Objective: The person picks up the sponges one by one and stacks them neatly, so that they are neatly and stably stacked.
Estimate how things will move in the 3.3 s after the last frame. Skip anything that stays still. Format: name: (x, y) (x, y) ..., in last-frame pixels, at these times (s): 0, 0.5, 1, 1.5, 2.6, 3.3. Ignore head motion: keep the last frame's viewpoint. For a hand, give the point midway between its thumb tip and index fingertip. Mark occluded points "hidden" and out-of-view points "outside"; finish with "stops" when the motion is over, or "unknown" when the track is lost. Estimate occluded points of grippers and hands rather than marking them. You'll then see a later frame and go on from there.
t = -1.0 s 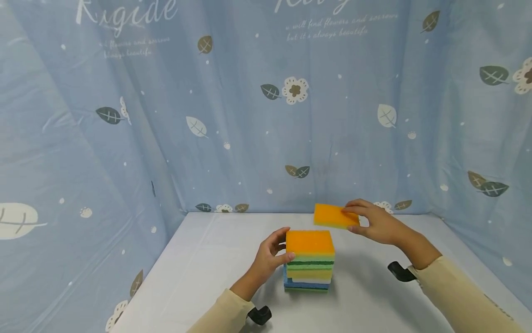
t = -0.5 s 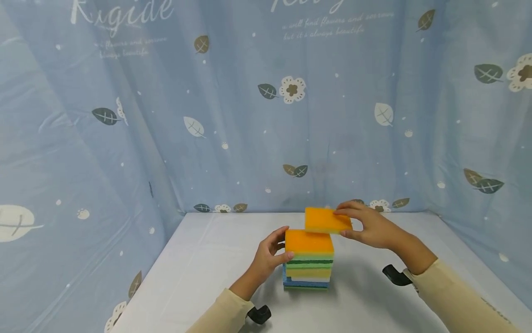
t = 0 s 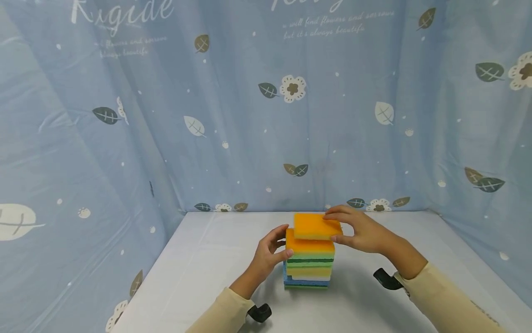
orange and yellow sponge: (318, 227) (311, 232) (312, 234) (311, 235) (311, 236) hidden
right hand: (325, 231) (320, 235) (320, 238) stops

